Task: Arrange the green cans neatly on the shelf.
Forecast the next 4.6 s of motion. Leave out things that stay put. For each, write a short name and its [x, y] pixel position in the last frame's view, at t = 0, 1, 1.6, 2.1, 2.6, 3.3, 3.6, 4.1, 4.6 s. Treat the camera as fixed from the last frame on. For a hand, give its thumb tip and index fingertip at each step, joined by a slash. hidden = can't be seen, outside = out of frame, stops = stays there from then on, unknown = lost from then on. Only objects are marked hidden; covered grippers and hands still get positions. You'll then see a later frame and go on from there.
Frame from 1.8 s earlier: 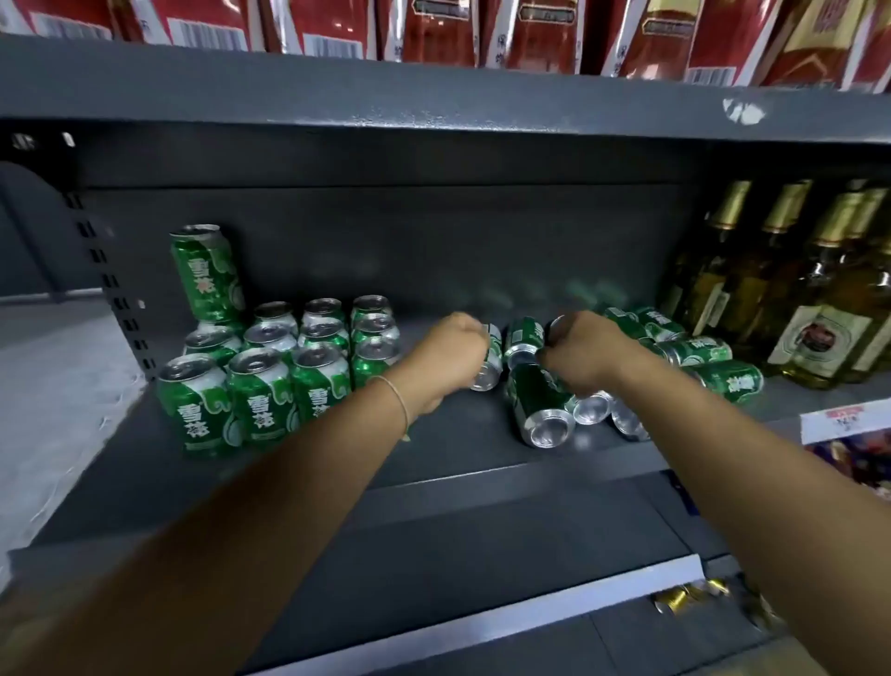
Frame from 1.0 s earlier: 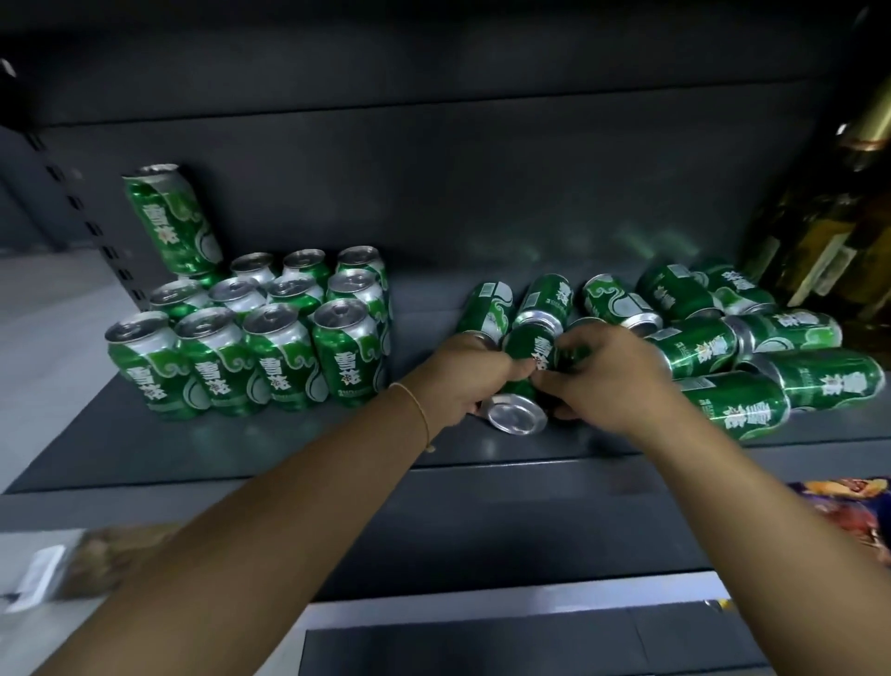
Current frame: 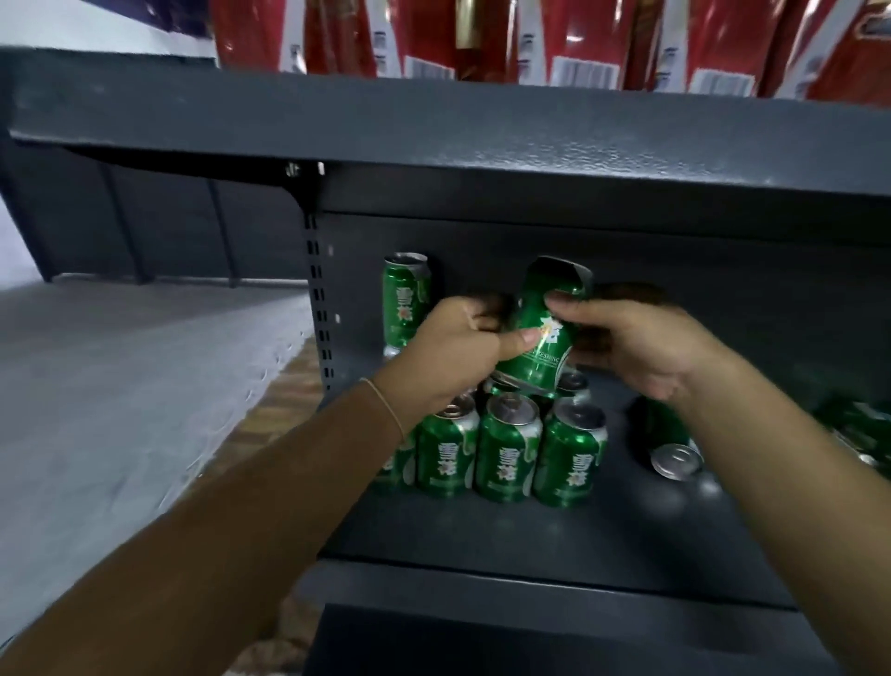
green beer can: [543, 328] [461, 303] stops
green beer can: [670, 440] [670, 440] [670, 440] [670, 440] [670, 440] [670, 440] [654, 427] [658, 421] [682, 400]
left hand: [535, 339]/[526, 310] [418, 361]/[444, 345] [458, 391]/[447, 373] [452, 387]/[446, 379] [540, 398]/[528, 396] [677, 520]/[660, 528] [662, 531]/[642, 526] [672, 534]/[643, 533] [671, 530]/[647, 523]
right hand: [548, 308]/[535, 307] [447, 297]/[480, 276] [448, 292]/[480, 273] [453, 296]/[495, 272] [586, 327]/[593, 317] [683, 422]/[706, 447] [641, 421]/[670, 447] [670, 429]/[653, 422] [687, 391]/[664, 388]

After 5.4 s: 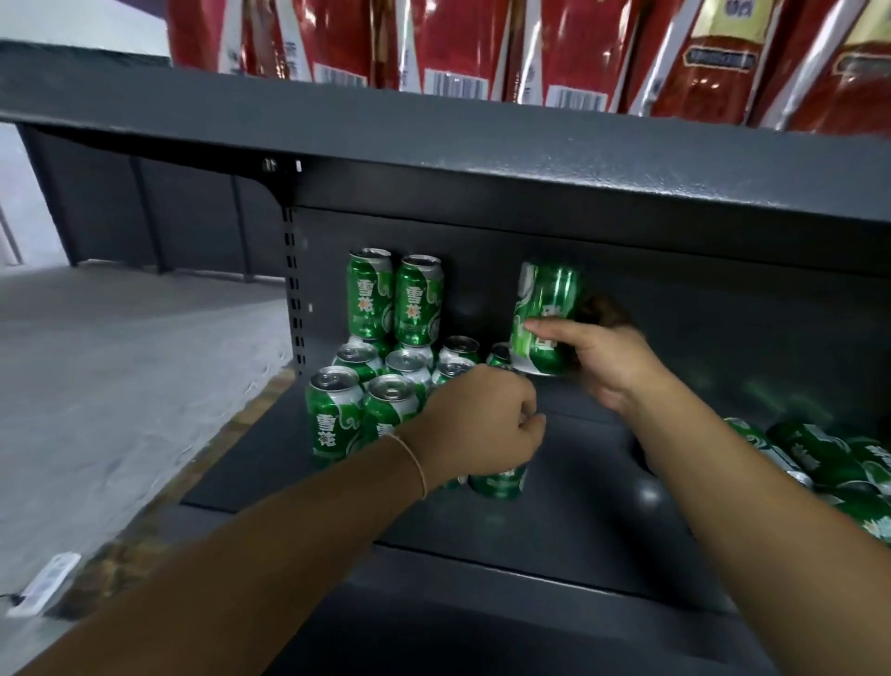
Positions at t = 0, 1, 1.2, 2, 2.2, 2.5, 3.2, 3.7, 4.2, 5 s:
green beer can: [546, 319] [510, 290] [507, 289] [475, 303] [469, 307] stops
green beer can: [688, 431] [688, 431] [688, 431] [688, 431] [688, 431] [688, 431] [688, 431] [688, 431] [688, 431] [651, 437]
left hand: [542, 409]/[531, 417] [469, 370]/[466, 383] [472, 369]/[467, 381] [472, 392]/[455, 400] [471, 391]/[458, 397] [470, 391]/[456, 398] [470, 393]/[457, 401] [470, 394]/[458, 401] [594, 433]/[581, 436] [631, 518]/[607, 503]
right hand: [522, 331]/[531, 315] [505, 287]/[518, 284] [500, 279]/[512, 280] [462, 302]/[495, 270] [458, 307]/[490, 271] [455, 305]/[490, 272] [449, 329]/[481, 300] [458, 318]/[500, 294] [621, 353]/[633, 381] [618, 425]/[672, 412]

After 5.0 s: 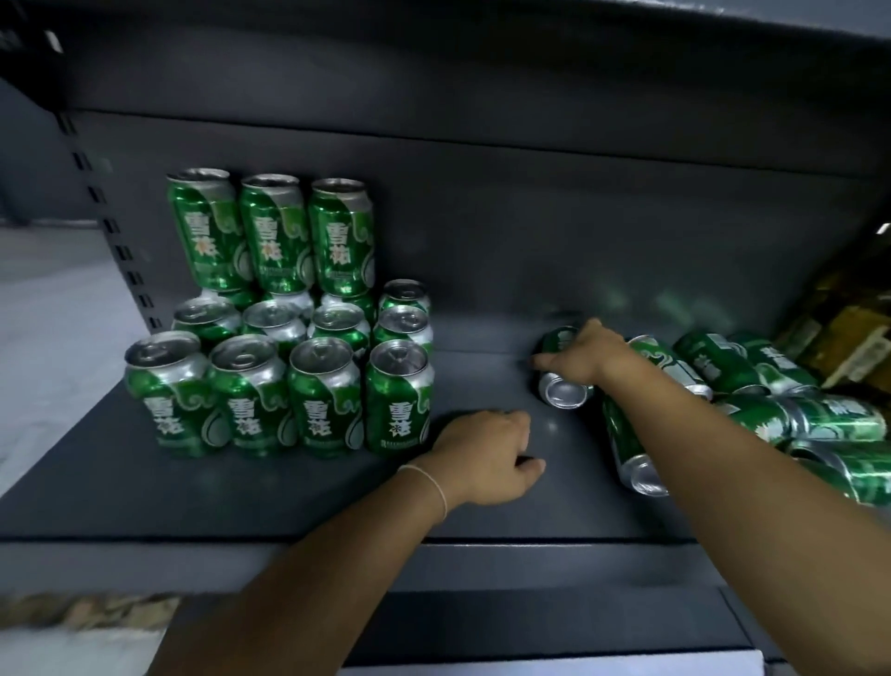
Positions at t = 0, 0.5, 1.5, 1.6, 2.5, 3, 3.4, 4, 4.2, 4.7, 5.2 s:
green beer can: [562, 368] [539, 337] [424, 230] [411, 228] [403, 240] stops
green beer can: [631, 449] [631, 449] [631, 449] [631, 449] [631, 449] [631, 449] [631, 449] [631, 449] [631, 449] [620, 434] [543, 320]
left hand: [541, 457]/[517, 445] [539, 447]/[524, 434] [417, 328]/[398, 319] [414, 335]/[392, 314] [396, 352]/[380, 360] [400, 355]/[378, 355] [418, 338]/[416, 326] [558, 364]/[549, 358] [560, 389]/[548, 388] [560, 422]/[545, 424] [471, 344]/[465, 343]
right hand: [530, 358]/[586, 337] [524, 335]/[542, 322] [416, 243]/[447, 214] [402, 245]/[433, 211] [392, 250]/[422, 208] [395, 263]/[423, 237] [461, 257]/[482, 238] [629, 335]/[615, 328] [628, 370]/[639, 383] [585, 401]/[616, 386] [530, 308]/[547, 285]

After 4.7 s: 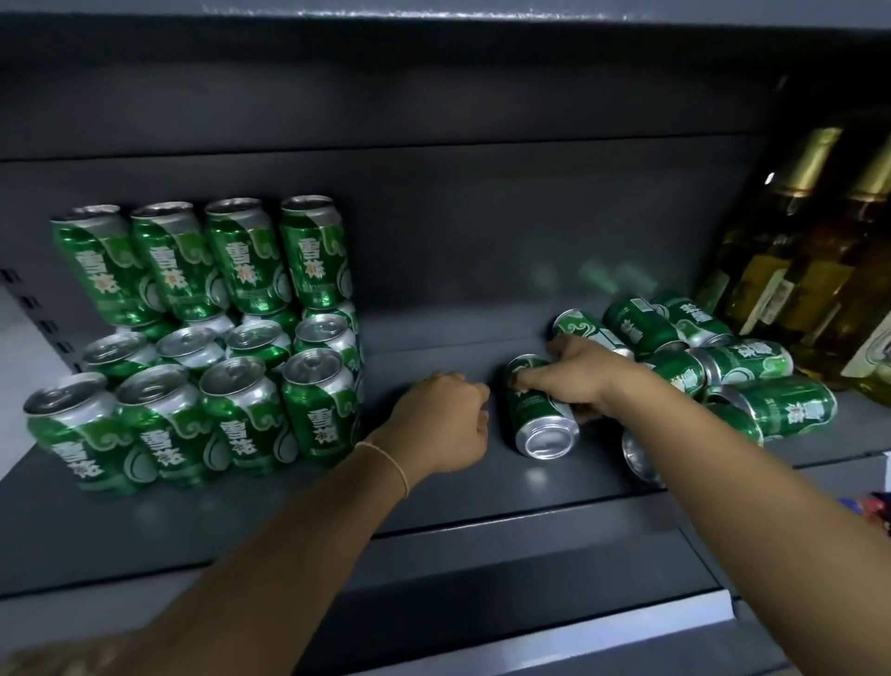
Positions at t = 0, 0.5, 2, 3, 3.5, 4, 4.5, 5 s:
green beer can: [539, 407] [453, 310] [72, 291] [57, 296] [55, 296] [45, 297] [23, 299] [13, 302]
left hand: [484, 405]/[473, 408] [370, 343]/[372, 342] [66, 409]/[89, 387] [82, 407]/[90, 390] [84, 406]/[91, 387] [87, 408]/[91, 388] [82, 406]/[91, 389] [79, 401]/[90, 388]
right hand: [508, 380]/[538, 362] [432, 300]/[451, 275] [53, 288]/[74, 207] [35, 324]/[125, 237] [61, 322]/[127, 264] [65, 326]/[128, 274] [68, 318]/[132, 251] [51, 327]/[117, 283]

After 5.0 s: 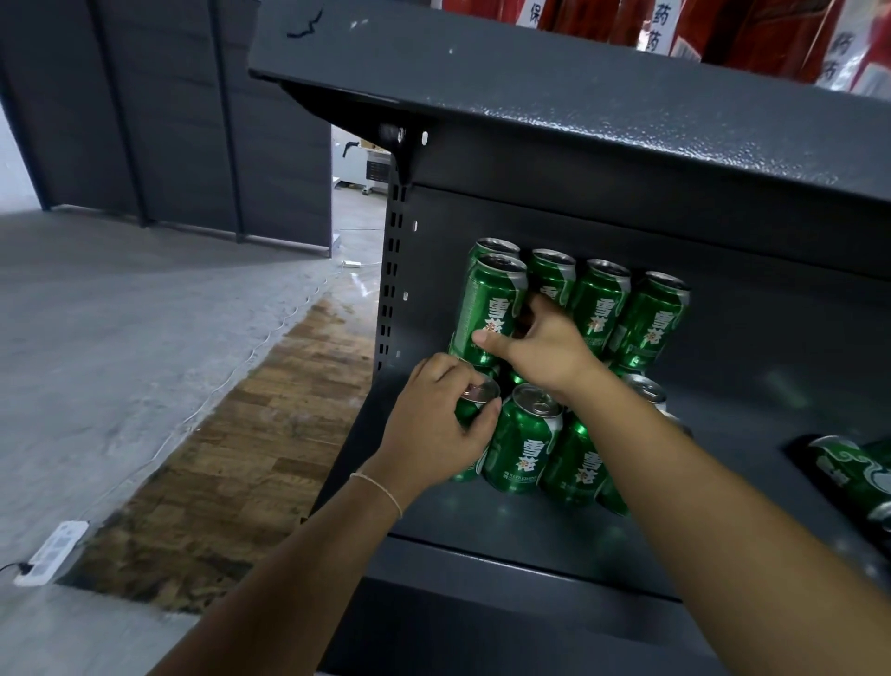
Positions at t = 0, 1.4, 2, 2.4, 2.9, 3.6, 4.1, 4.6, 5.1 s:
green beer can: [489, 311] [475, 299] stops
green beer can: [855, 475] [855, 475] [855, 475] [855, 475] [859, 485] [874, 429] [850, 372] [692, 323] [600, 316]
left hand: [494, 399]/[479, 386] [862, 479]/[860, 461] outside [886, 450]/[847, 459] outside/[870, 463] outside outside/[864, 358] [717, 273]/[732, 285] [648, 303]/[615, 289]
right hand: [472, 331]/[502, 305] [883, 496]/[872, 474] [866, 518]/[852, 515] [843, 516]/[831, 503] [821, 529]/[809, 515] [829, 533]/[805, 520] [758, 486]/[754, 470] [667, 415]/[657, 404] [634, 414]/[622, 409]

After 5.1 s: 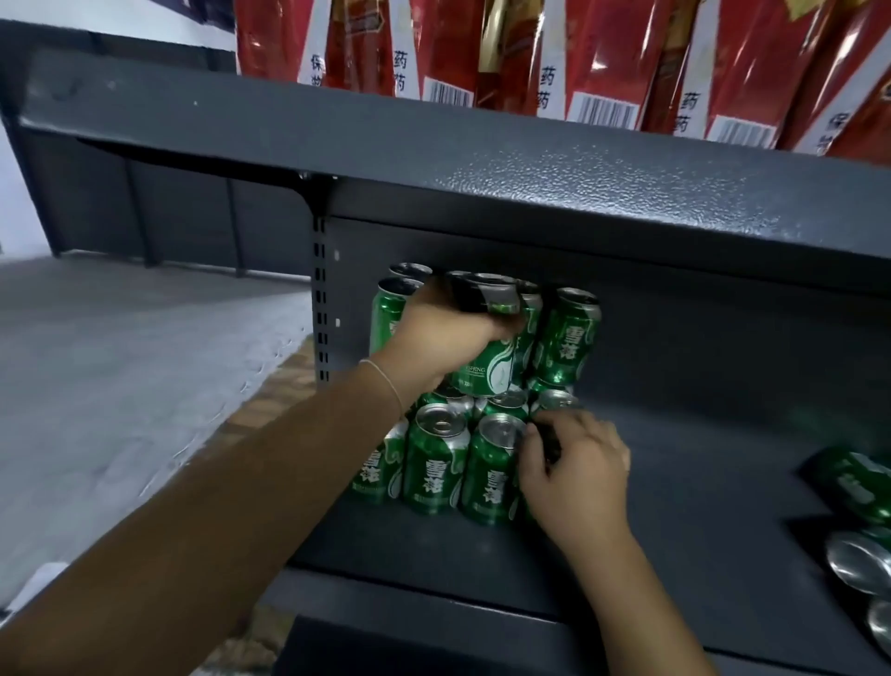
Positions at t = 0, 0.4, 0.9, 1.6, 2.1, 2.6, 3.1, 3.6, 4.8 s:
green beer can: [484, 334] [478, 345] [476, 350] [473, 351] [465, 348] [459, 349] [460, 349] [468, 339] hidden
left hand: [529, 320]/[495, 308] [523, 334]/[475, 280] [512, 340]/[480, 279] [509, 335]/[474, 301] [504, 333]/[468, 299] [511, 333]/[460, 292] [503, 294]/[468, 294] [621, 354]/[598, 345] outside/[879, 539]
right hand: [533, 431]/[530, 426] [498, 433]/[494, 429] [500, 431]/[495, 429] [498, 434]/[495, 430] [498, 434]/[495, 430] [500, 435]/[496, 429] [500, 435]/[497, 431] [606, 464]/[597, 455] [708, 559]/[712, 541]

